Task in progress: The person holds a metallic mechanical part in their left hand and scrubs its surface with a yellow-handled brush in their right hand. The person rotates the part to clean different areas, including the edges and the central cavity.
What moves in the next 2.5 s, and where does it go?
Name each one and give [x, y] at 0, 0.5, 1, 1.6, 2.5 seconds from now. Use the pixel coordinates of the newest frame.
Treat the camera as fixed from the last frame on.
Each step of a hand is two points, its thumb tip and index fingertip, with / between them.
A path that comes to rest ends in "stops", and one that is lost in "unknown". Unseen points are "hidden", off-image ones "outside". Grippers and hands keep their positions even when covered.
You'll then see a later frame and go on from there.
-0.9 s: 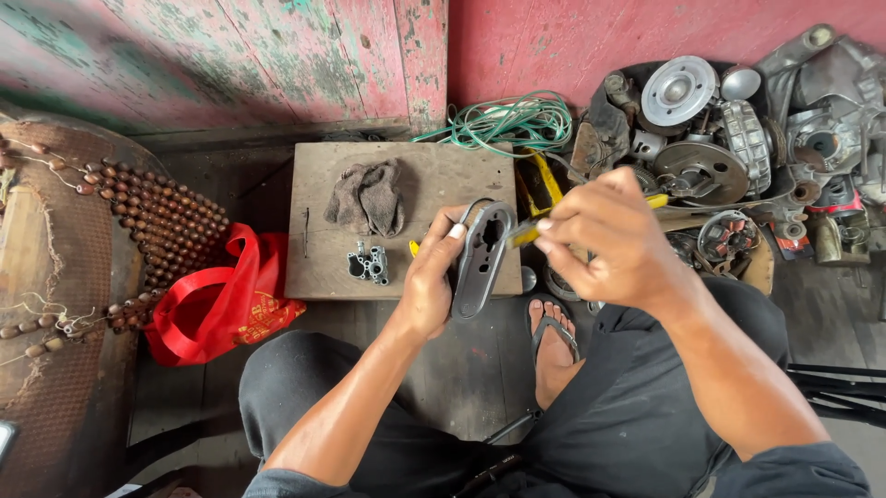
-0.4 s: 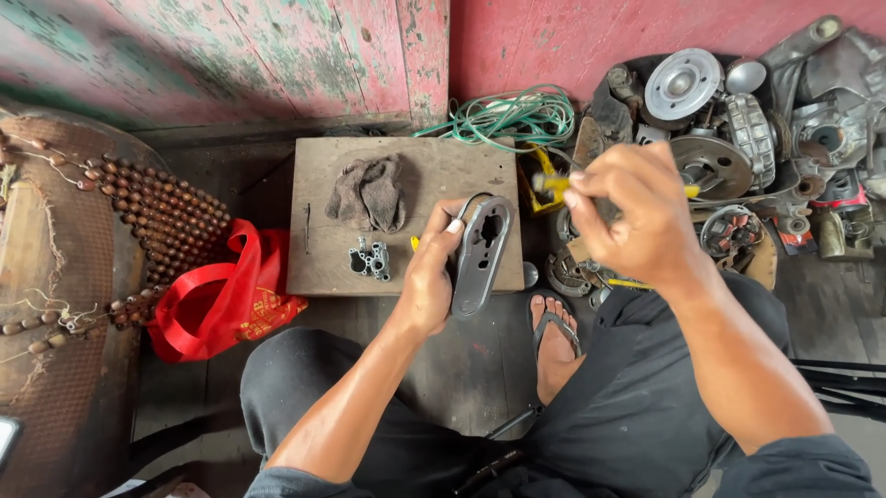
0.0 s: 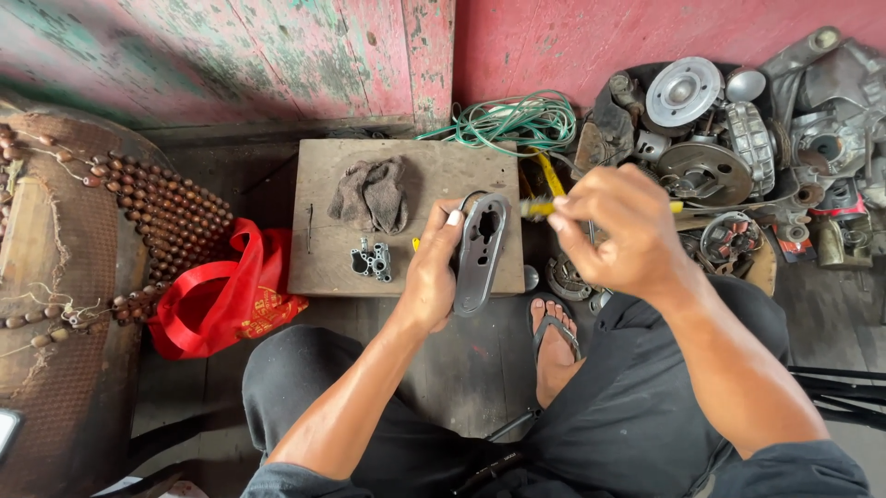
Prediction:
yellow-handled brush: [601, 208] [571, 215] [580, 211] [588, 205] [571, 211]
right hand: [554, 211]/[555, 215] [529, 215]/[530, 221] [540, 210]/[538, 221] [549, 207]/[555, 215] [527, 220]/[535, 227]

